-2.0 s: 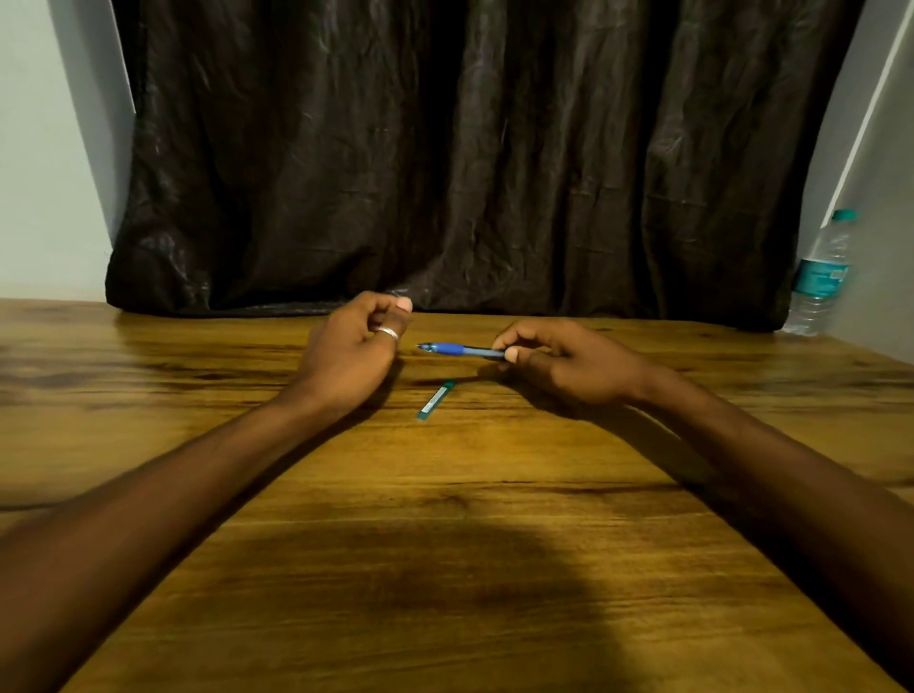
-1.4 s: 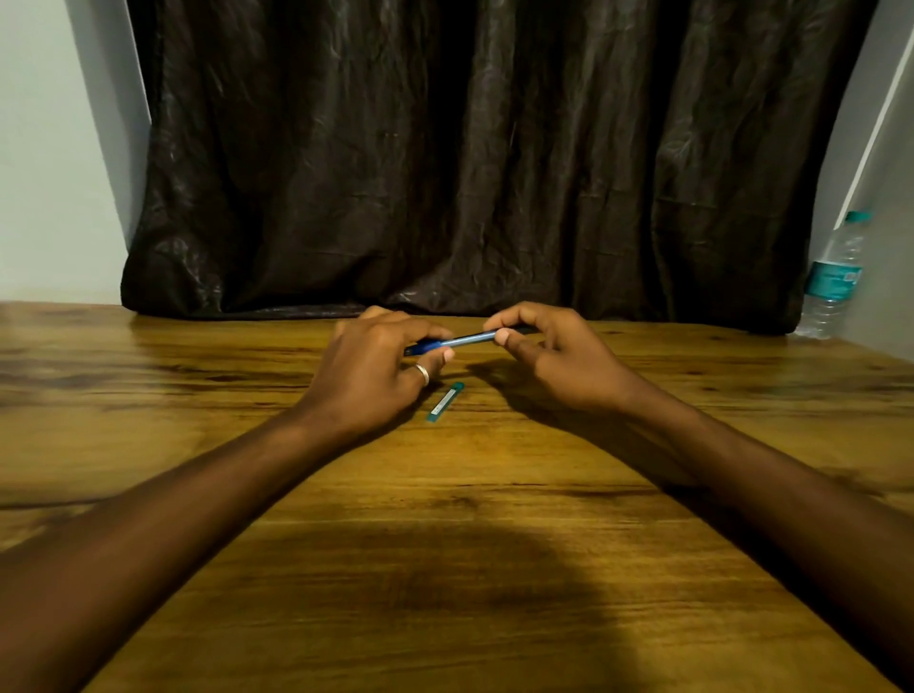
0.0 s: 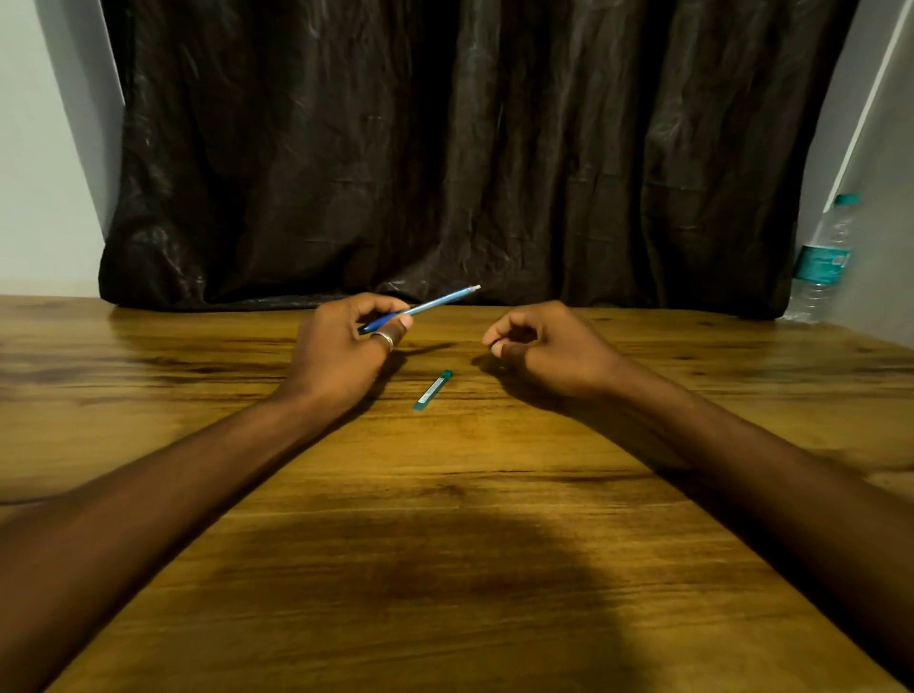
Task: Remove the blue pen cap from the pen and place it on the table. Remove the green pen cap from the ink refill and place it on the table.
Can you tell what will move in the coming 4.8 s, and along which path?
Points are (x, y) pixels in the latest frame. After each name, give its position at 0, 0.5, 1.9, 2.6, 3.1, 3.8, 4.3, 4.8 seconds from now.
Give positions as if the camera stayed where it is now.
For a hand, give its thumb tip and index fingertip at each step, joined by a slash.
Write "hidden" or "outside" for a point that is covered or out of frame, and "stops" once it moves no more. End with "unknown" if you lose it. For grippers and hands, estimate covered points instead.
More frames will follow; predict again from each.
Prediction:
blue mechanical pencil: (417, 310) (423, 314) (426, 322) (422, 321) (422, 322) (433, 324) (364, 306) (392, 310)
green lead refill case: (433, 390) (433, 390) (433, 390) (433, 390) (433, 390) (433, 390) (430, 392) (425, 366)
tiny white pencil eraser: (477, 287) (482, 295) hidden hidden (501, 383) stops
left hand: (404, 316)/(409, 301) (410, 320)/(414, 303) (414, 329)/(419, 314) (414, 327)/(420, 310) (414, 325)/(421, 309) (441, 331)/(441, 307) (368, 301)/(372, 301) (403, 309)/(407, 323)
right hand: (496, 347)/(484, 350) (493, 377)/(473, 372) (510, 325)/(505, 332) (504, 378)/(498, 380) (510, 349)/(502, 350) (474, 317)/(465, 306) (444, 384)/(419, 376) (439, 363)/(432, 363)

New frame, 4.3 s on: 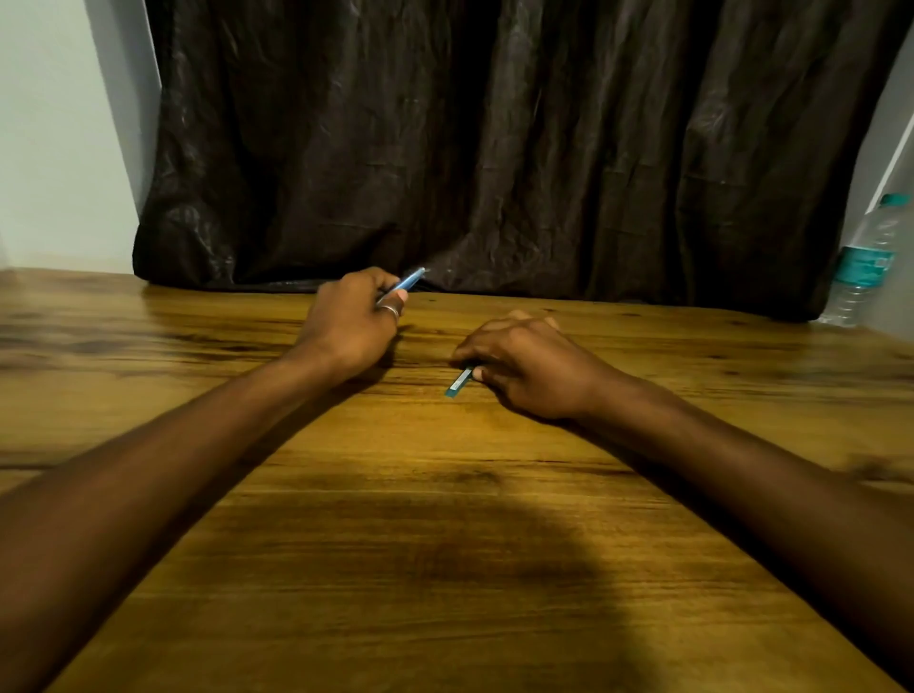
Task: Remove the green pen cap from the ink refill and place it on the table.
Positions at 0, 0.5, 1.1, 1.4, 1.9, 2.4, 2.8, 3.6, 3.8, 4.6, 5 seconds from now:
blue mechanical pencil: (397, 290) (426, 295) (431, 297) (432, 299) (430, 298) (406, 284) (409, 287) (421, 293) (423, 294) (404, 269) (408, 272)
green lead refill case: (461, 379) (458, 352) (468, 309) (473, 308) (471, 309) (450, 289) (451, 293) (463, 303) (466, 304) (448, 293) (454, 299)
small green case cap: hidden hidden (492, 304) (497, 303) (500, 299) (491, 348) (490, 354) (489, 365) stops
left hand: (401, 285)/(404, 286) (437, 294)/(439, 309) (461, 311)/(461, 309) (461, 314)/(464, 314) (459, 315)/(457, 316) (435, 298)/(434, 301) (436, 301)/(435, 303) (451, 309)/(451, 313) (455, 309)/(453, 310) (439, 285)/(438, 257) (444, 293)/(438, 276)
right hand: (475, 372)/(449, 363) (471, 350)/(464, 350) (496, 306)/(491, 291) (504, 307)/(497, 290) (506, 300)/(500, 288) (498, 345)/(479, 312) (496, 360)/(471, 325) (495, 300)/(491, 282) (500, 305)/(496, 288) (481, 328)/(474, 312) (489, 320)/(486, 306)

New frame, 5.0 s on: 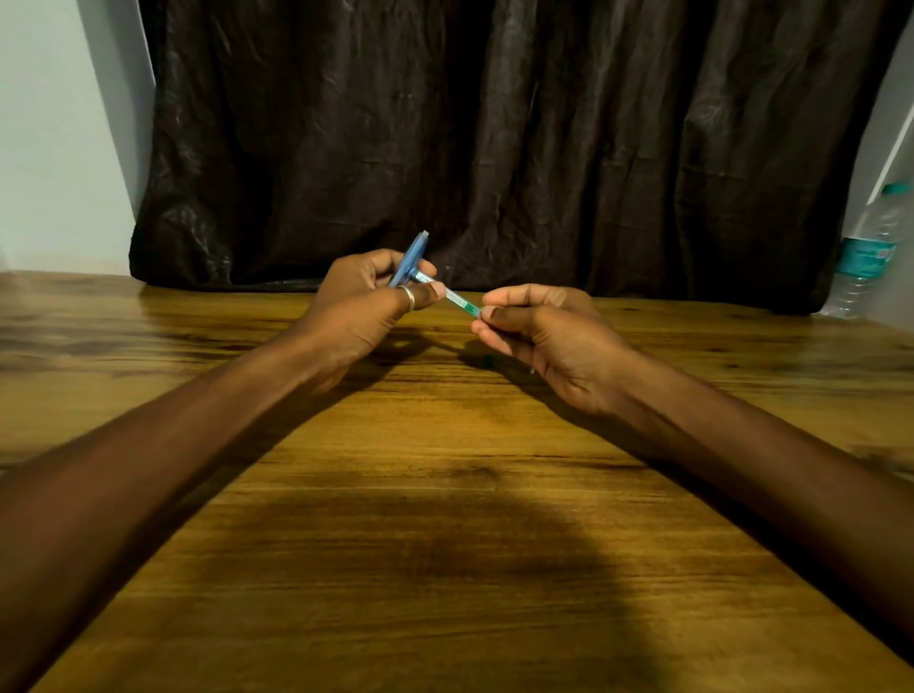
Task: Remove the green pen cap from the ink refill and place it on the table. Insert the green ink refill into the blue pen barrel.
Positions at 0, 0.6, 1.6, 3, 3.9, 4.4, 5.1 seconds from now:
blue mechanical pencil: (404, 269) (440, 317) (427, 349) (447, 319) (452, 319) (425, 342) (411, 349)
green lead refill case: (450, 294) (467, 328) (454, 371) (446, 373) stops
thin pencil lead: hidden hidden (513, 300) (494, 294) (488, 300) (502, 291) (497, 289)
left hand: (440, 289)/(434, 272) (467, 335)/(463, 338) (455, 364)/(449, 365) (443, 319)/(469, 302) (454, 325)/(476, 303) stops
right hand: (486, 315)/(483, 302) (497, 309)/(495, 294) (546, 290)/(547, 273) (528, 277)/(532, 261) (506, 291)/(509, 273) (525, 272)/(529, 254) (529, 267)/(533, 248)

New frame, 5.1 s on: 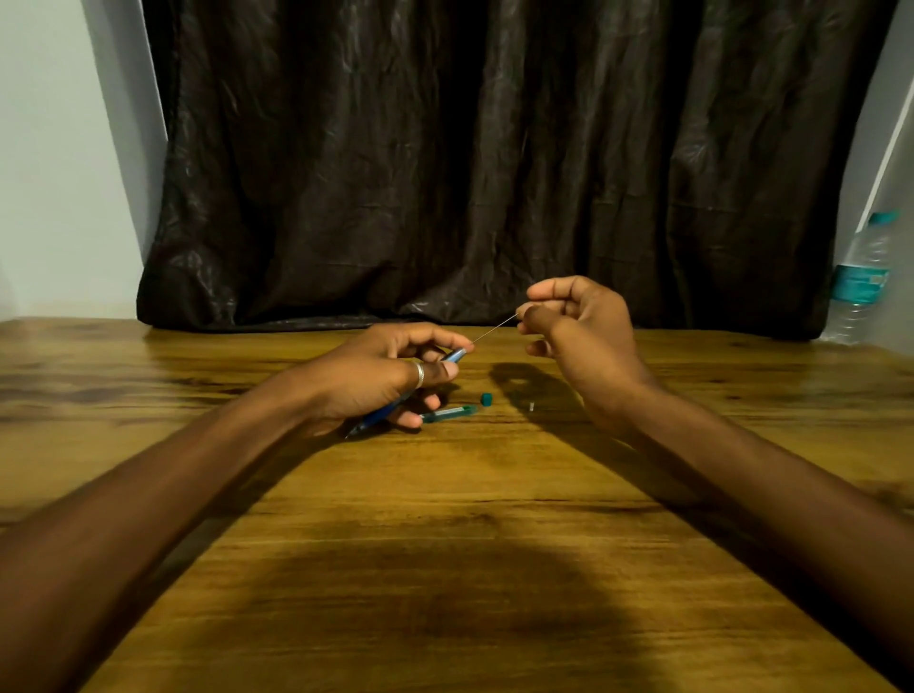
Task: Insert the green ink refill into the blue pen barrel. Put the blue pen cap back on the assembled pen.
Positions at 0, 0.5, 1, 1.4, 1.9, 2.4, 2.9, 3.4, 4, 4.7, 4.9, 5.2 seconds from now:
blue mechanical pencil: (410, 390) (410, 394) (410, 394) (412, 394) (439, 356) (418, 374) (415, 378) (396, 349) (404, 342) (406, 343) (410, 343) (429, 346)
green lead refill case: (444, 414) (444, 414) (444, 414) (444, 414) (444, 414) (444, 414) (451, 415) (437, 378) (460, 364) (461, 363) stops
small green case cap: (487, 399) (487, 399) (487, 399) (487, 399) (487, 399) (487, 399) (487, 399) (485, 402) (486, 345) (483, 348) (481, 355) (490, 352)
thin pencil lead: (494, 329) (493, 330) (475, 343) hidden hidden hidden hidden hidden hidden hidden hidden hidden
left hand: (457, 368)/(478, 344) (462, 369)/(482, 345) (463, 365)/(480, 343) (463, 364)/(478, 339) (447, 359)/(461, 347) (455, 394)/(440, 386) (441, 415)/(442, 411) (428, 382)/(430, 381) (446, 373)/(449, 367) (450, 370)/(453, 370) (449, 372)/(454, 373) (464, 371)/(463, 358)
right hand: (524, 306)/(527, 288) (523, 310)/(524, 292) (487, 337)/(489, 320) (479, 342)/(482, 327) (512, 318)/(513, 309) (512, 326)/(509, 318) (508, 328)/(506, 322) (486, 391)/(472, 375) (494, 349)/(488, 334) (490, 353)/(485, 337) (490, 359)/(485, 344) (499, 352)/(495, 339)

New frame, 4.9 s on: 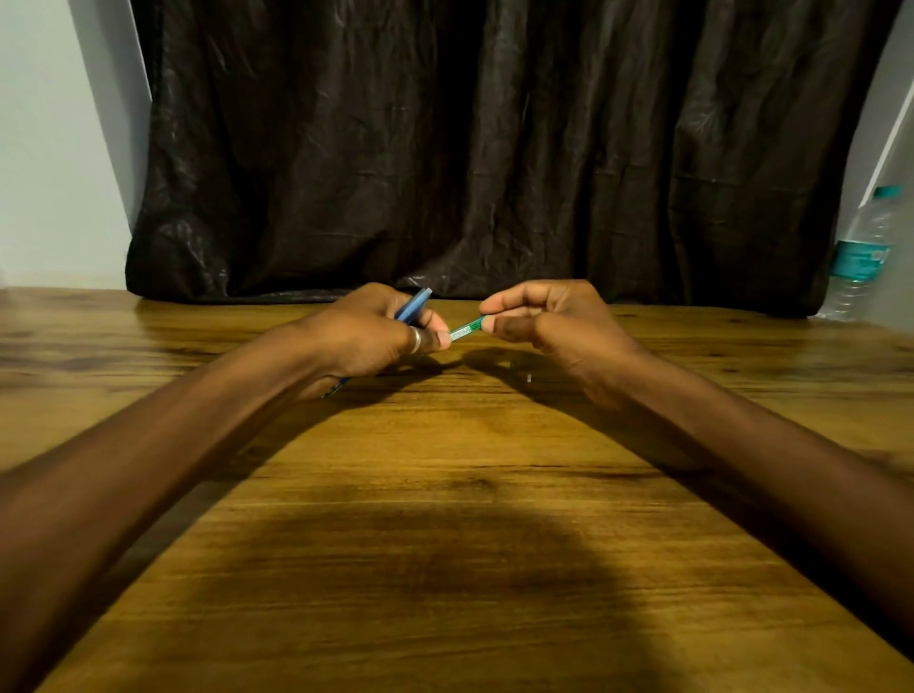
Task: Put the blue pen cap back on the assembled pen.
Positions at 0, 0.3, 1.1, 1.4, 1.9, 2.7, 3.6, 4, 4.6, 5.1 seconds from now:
blue mechanical pencil: (407, 312) (426, 314) (423, 332) (410, 323) (413, 322) (448, 343) stops
green lead refill case: (460, 333) (466, 330) (470, 370) (457, 376) stops
small green case cap: (480, 323) (489, 320) (483, 366) stops
tiny white pencil eraser: (528, 377) (528, 377) (528, 377) (528, 377) (518, 353) (499, 307) (490, 314) (491, 322) (490, 322) (473, 333)
left hand: (447, 341)/(451, 342) (462, 341)/(461, 327) (472, 356)/(433, 361) (464, 342)/(421, 356) (462, 338)/(433, 348) (469, 316)/(489, 314) (469, 321)/(490, 317) (469, 328)/(485, 324) (465, 329)/(468, 314) (449, 339)/(451, 325)
right hand: (489, 329)/(483, 313) (497, 322)/(493, 309) (528, 330)/(518, 335) (526, 364)/(529, 364) (528, 360)/(527, 364) (504, 309)/(498, 301) (494, 312)/(488, 310) (496, 323)/(487, 325) (516, 304)/(507, 305) (515, 360)/(513, 358)

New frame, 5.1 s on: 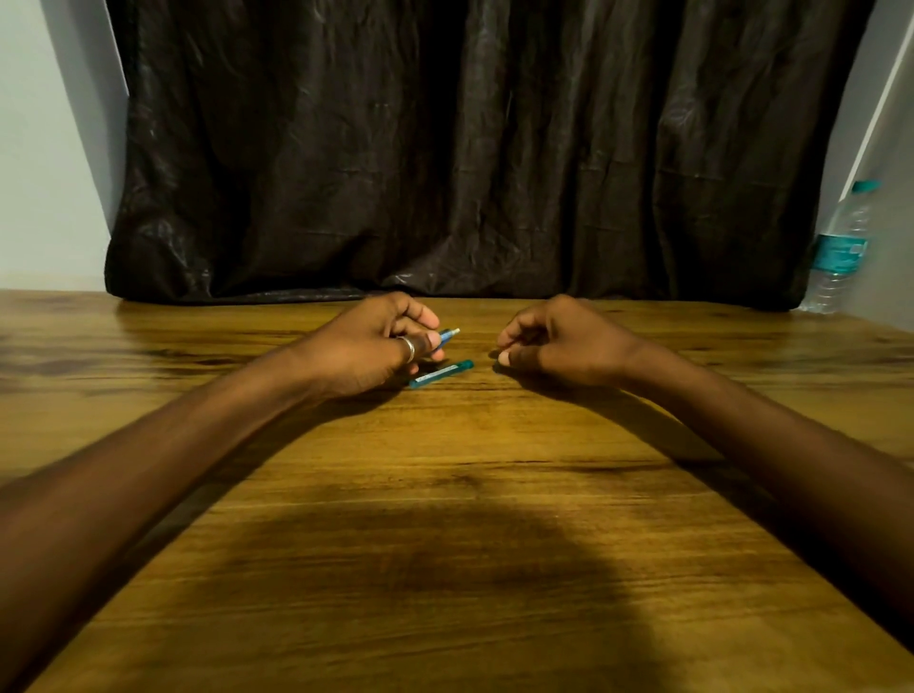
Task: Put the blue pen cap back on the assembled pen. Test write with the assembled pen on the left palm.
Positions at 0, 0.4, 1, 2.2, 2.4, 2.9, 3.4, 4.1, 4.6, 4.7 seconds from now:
blue mechanical pencil: (440, 340) (448, 338) (445, 335) (452, 343) (446, 339) (418, 351) (456, 321) (489, 299) (492, 308) (493, 313)
translucent pencil end cap: (498, 360) (492, 313) (473, 309) (469, 329) (471, 317) (470, 303) (503, 282) (508, 225) (510, 237) (511, 240)
tiny white pencil eraser: (457, 330) (466, 327) (469, 314) hidden hidden hidden hidden hidden hidden hidden
left hand: (434, 337)/(436, 323) (443, 335)/(447, 327) (449, 322)/(458, 320) (453, 335)/(460, 328) (455, 323)/(462, 320) (450, 314)/(457, 312) (461, 332)/(469, 339) (463, 284)/(491, 354) (417, 255)/(495, 365) (421, 255)/(496, 368)
right hand: (500, 357)/(498, 355) (491, 322)/(487, 313) (477, 315)/(471, 302) (478, 334)/(469, 326) (477, 313)/(467, 300) (474, 292)/(466, 301) (502, 269)/(498, 273) (511, 212)/(491, 240) (508, 228)/(491, 246) (511, 231)/(493, 250)

